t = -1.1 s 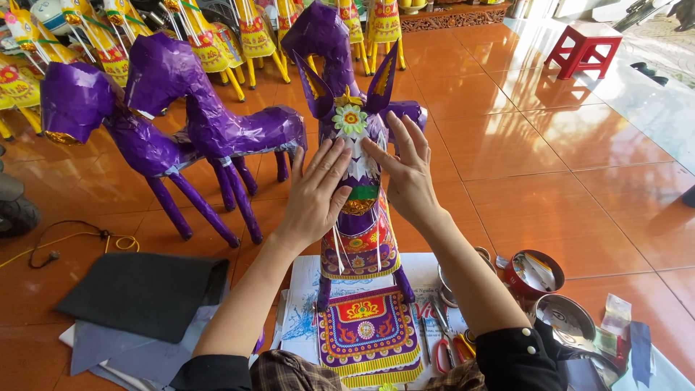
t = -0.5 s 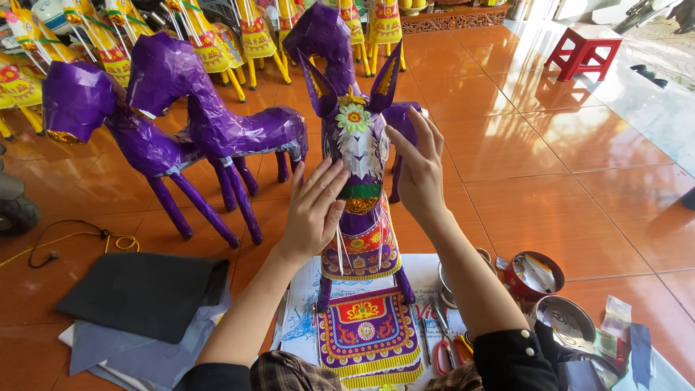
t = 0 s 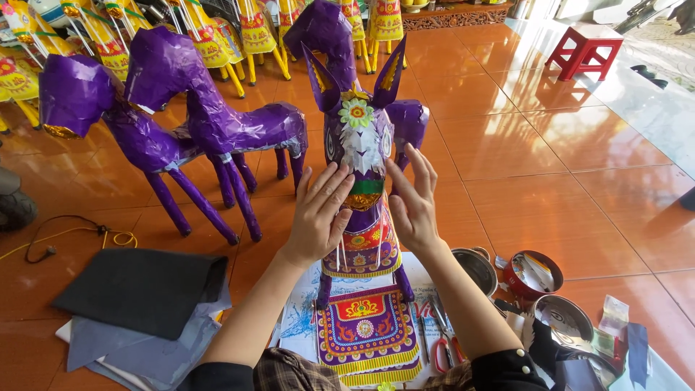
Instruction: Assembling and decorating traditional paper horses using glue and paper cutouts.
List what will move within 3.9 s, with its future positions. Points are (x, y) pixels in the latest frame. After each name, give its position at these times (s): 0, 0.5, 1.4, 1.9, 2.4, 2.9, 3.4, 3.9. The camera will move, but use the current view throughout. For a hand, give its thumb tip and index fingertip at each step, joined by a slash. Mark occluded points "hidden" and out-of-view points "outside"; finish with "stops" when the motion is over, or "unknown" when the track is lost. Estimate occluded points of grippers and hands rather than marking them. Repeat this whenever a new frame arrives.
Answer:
decorated purple paper horse: (361, 204) (361, 204) (367, 222) (367, 226) (466, 169) (578, 156) (580, 172) (580, 172)
left hand: (352, 210)/(356, 176) (352, 216)/(354, 180) (331, 283)/(318, 264) (328, 282)/(328, 279) (371, 293)/(370, 301) (379, 335)/(372, 336) stops
right hand: (393, 198)/(387, 163) (396, 199)/(381, 170) (394, 286)/(393, 271) (403, 282)/(401, 273) (453, 246)/(454, 242) (512, 209)/(519, 209) (517, 216)/(529, 216) (483, 226)/(496, 231)

